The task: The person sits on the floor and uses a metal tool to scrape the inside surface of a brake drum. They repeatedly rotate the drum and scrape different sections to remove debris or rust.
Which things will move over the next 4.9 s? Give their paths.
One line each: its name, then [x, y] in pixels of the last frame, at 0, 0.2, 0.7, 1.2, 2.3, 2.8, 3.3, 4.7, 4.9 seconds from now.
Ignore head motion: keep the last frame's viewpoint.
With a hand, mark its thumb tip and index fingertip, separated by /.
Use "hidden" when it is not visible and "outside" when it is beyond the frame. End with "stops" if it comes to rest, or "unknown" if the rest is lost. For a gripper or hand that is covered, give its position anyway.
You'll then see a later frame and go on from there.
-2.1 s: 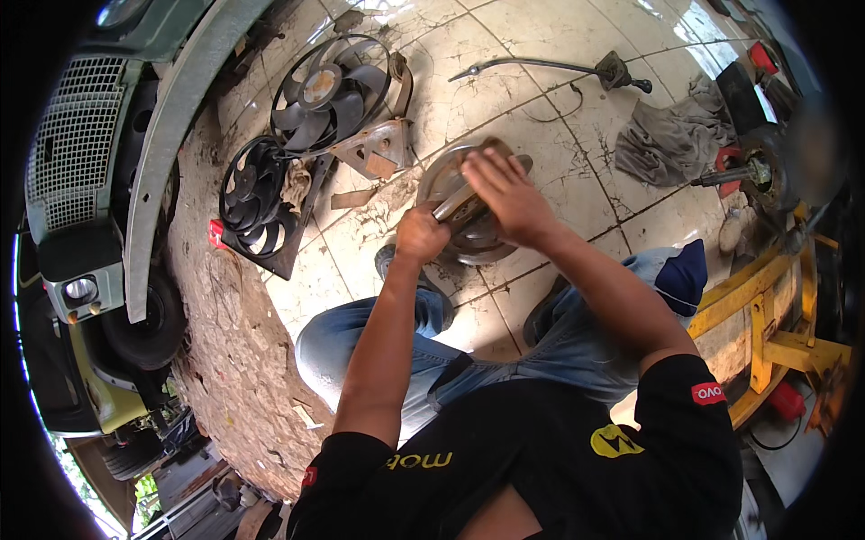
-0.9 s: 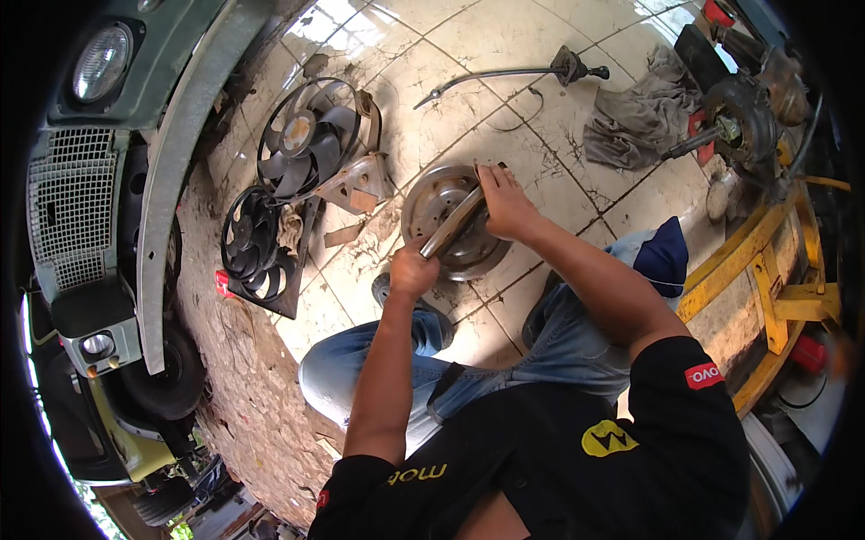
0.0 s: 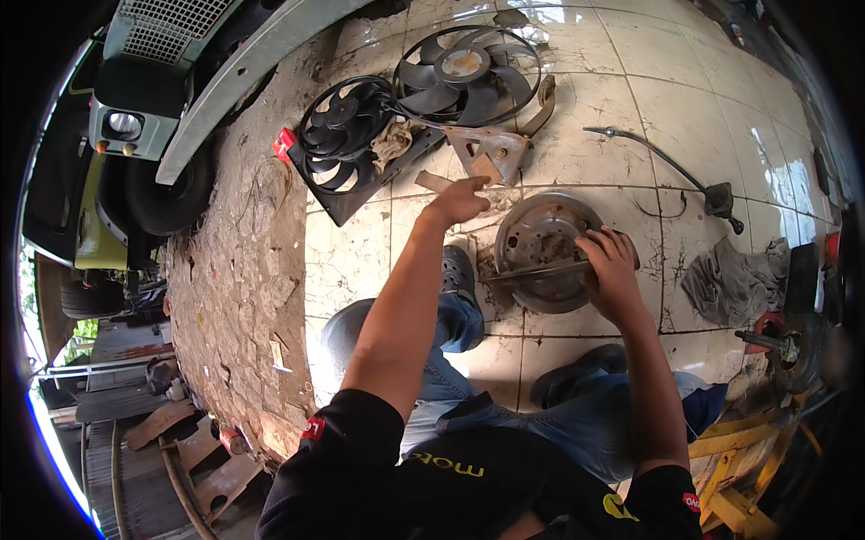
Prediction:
round metal brake backing plate: [557, 270] [555, 268] [560, 277] [556, 263] [574, 260] [562, 252] [561, 257] [520, 251] [524, 255]
beige cloth rag: [392, 140] [392, 140] [398, 135] [428, 125] [595, 242] [594, 273] [587, 247] [569, 232] [576, 243]
left hand: [485, 206]/[484, 179] [437, 184]/[435, 167] [401, 161]/[384, 141] [413, 138]/[417, 135] [546, 279]/[546, 242] [545, 266]/[547, 244] [539, 268]/[540, 249] [488, 271]/[484, 266] [493, 275]/[490, 257]
right hand: [594, 272]/[581, 241] [596, 287]/[584, 253] [603, 307]/[592, 278] [597, 298]/[583, 248] [660, 221]/[649, 204] [617, 261]/[618, 238] [600, 236]/[596, 218] [581, 218]/[578, 226] [586, 226]/[585, 231]

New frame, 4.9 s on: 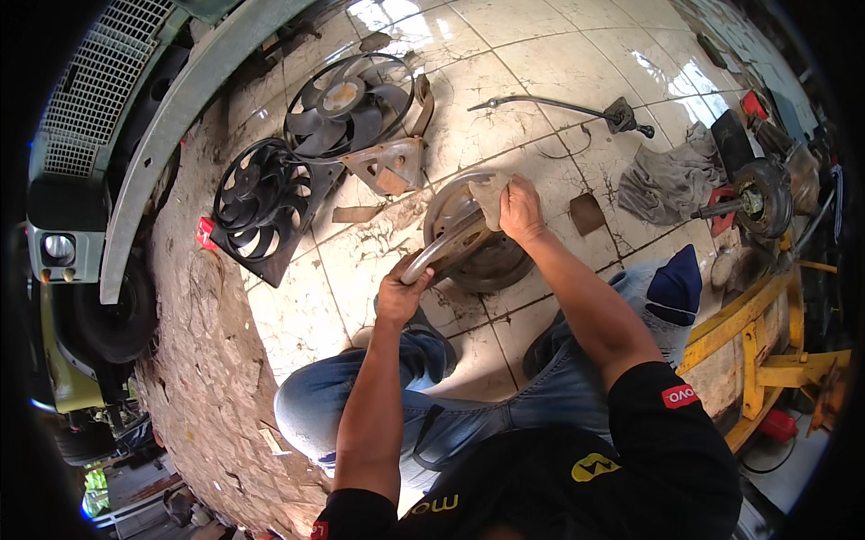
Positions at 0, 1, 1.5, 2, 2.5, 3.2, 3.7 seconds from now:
round metal brake backing plate: [453, 240] [466, 232] [429, 250] [451, 231] [468, 212] [472, 206] [489, 213]
beige cloth rag: [489, 198] [492, 186] [434, 209] [477, 180] [497, 208] [535, 192] [521, 178]
left hand: [431, 270]/[422, 257] [431, 280]/[434, 249] [428, 281]/[423, 265] [439, 261]/[438, 245] [447, 262]/[444, 208] [452, 255]/[450, 198] [497, 251]/[488, 214]
right hand: [495, 184]/[497, 190] [510, 172]/[500, 178] [445, 200]/[442, 187] [502, 173]/[504, 164] [499, 208]/[491, 203] [550, 183]/[536, 179] [500, 190]/[496, 180]

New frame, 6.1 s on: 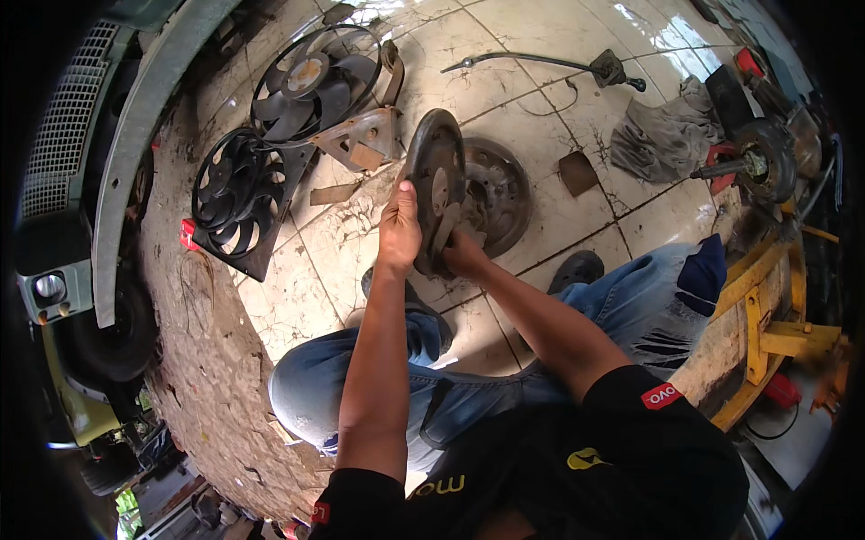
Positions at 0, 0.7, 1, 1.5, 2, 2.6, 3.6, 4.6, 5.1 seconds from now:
round metal brake backing plate: [435, 189] [445, 149] [444, 150] [434, 150] [430, 163] [472, 160] [486, 186] [477, 177] [473, 180]
beige cloth rag: [450, 227] [503, 170] [470, 18] [336, 60] [356, 94] stops
brown sandpaper piece: [577, 173] [577, 173] [577, 173] [577, 173] [577, 173] [579, 163] [515, 143] [495, 139] [500, 139]
left hand: [398, 180]/[418, 176] [438, 169]/[449, 165] [448, 170]/[452, 156] [439, 174]/[446, 163] [432, 189]/[431, 172] [474, 198]/[470, 183] [481, 210]/[483, 194] [468, 205]/[474, 177] [468, 211]/[450, 160]
right hand: [435, 249]/[428, 235] [499, 148]/[478, 147] [430, 2]/[401, 6] [315, 58]/[320, 47] [566, 123]/[571, 127] [579, 185]/[580, 173] [528, 179]/[514, 152] [506, 193]/[495, 130] [496, 171]/[495, 132]

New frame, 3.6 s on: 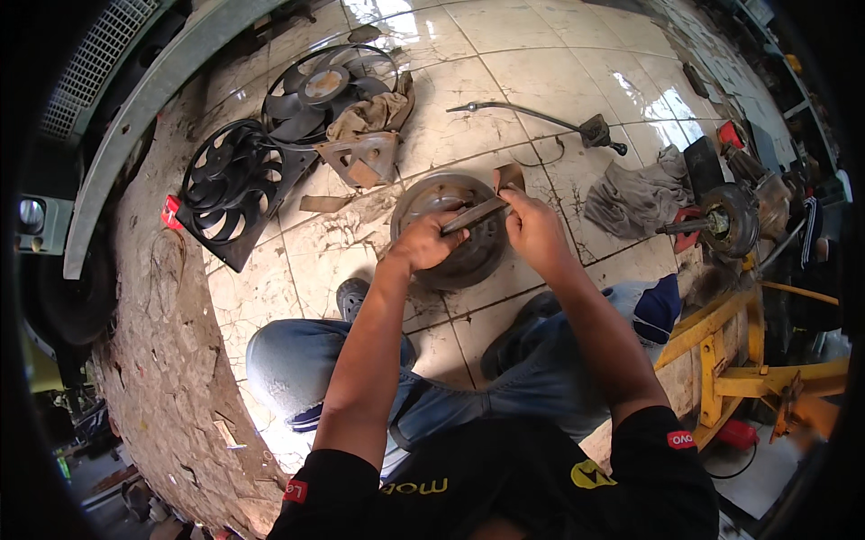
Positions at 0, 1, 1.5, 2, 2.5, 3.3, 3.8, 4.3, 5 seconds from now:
round metal brake backing plate: [474, 215] [467, 207] [463, 208] [451, 215] [463, 216] [442, 217] [477, 220] [456, 215] [446, 216]
brown sandpaper piece: [510, 178] [491, 174] [494, 175] [489, 176] [505, 188] [481, 181] [509, 184] [478, 178] [480, 185]
left hand: [467, 236]/[469, 223] [455, 230]/[464, 207] [455, 235]/[446, 188] [421, 244]/[414, 228] [431, 237]/[420, 226] [418, 248]/[409, 230] [445, 240]/[437, 219] [453, 227]/[437, 208] [439, 239]/[412, 202]
right hand: [513, 213]/[505, 188] [489, 225]/[491, 168] [484, 205]/[489, 169] [485, 197]/[490, 165] [521, 205]/[514, 173] [479, 201]/[481, 179] [528, 196]/[516, 171] [493, 226]/[471, 180] [477, 213]/[476, 185]

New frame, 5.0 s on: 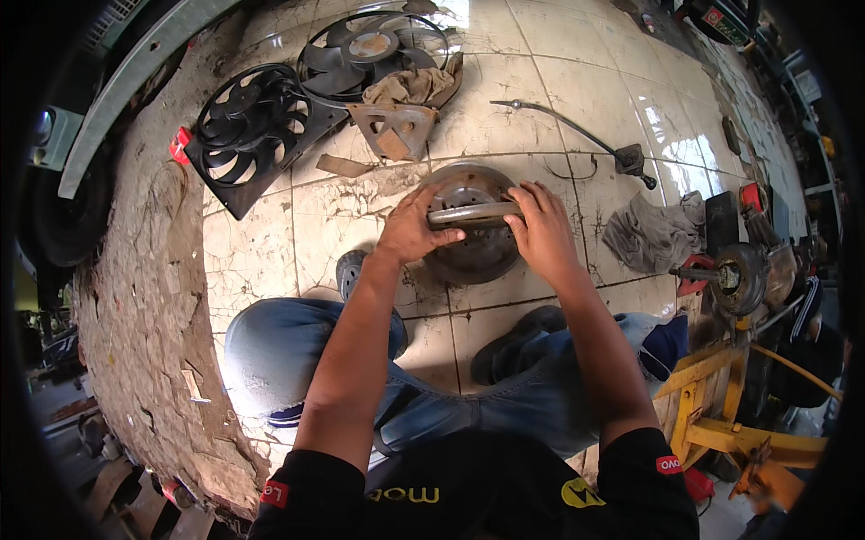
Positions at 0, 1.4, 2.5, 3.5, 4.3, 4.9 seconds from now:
round metal brake backing plate: [476, 213] [481, 195] [497, 209] [496, 208] [498, 210] [494, 216]
brown sandpaper piece: [524, 190] [519, 168] [539, 177] [541, 179] [543, 181] [535, 195]
left hand: [463, 235]/[441, 190] [460, 210]/[435, 188] [467, 226]/[476, 199] [467, 227]/[483, 204] [468, 233]/[486, 206] [471, 236]/[489, 205]
right hand: [510, 217]/[514, 189] [521, 217]/[510, 175] [525, 225]/[532, 171] [522, 240]/[522, 178] [529, 227]/[518, 176] [527, 239]/[512, 187]

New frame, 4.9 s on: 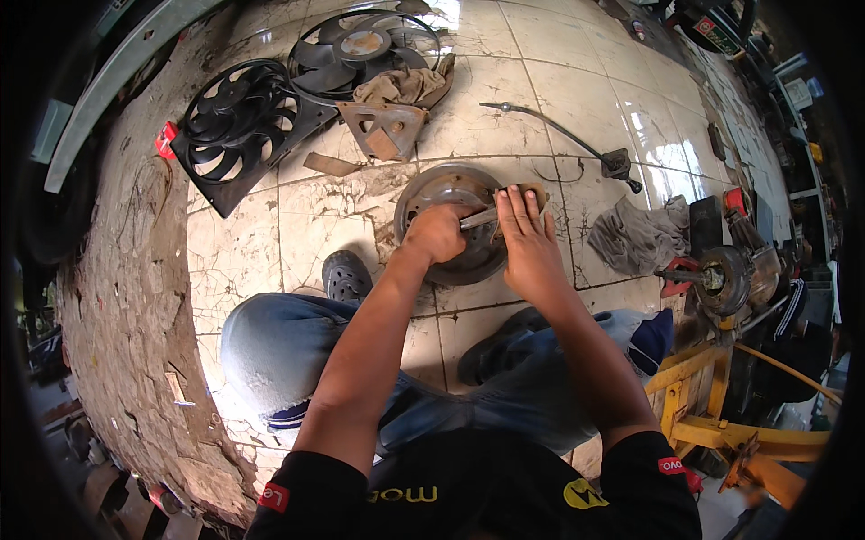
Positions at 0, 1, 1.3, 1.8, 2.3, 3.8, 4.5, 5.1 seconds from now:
right hand: [518, 240]/[505, 188] [516, 230]/[517, 178] [508, 231]/[502, 182] [521, 227]/[517, 175] [509, 245]/[493, 195] [509, 238]/[488, 186] [510, 233]/[488, 176] [506, 242]/[490, 188]

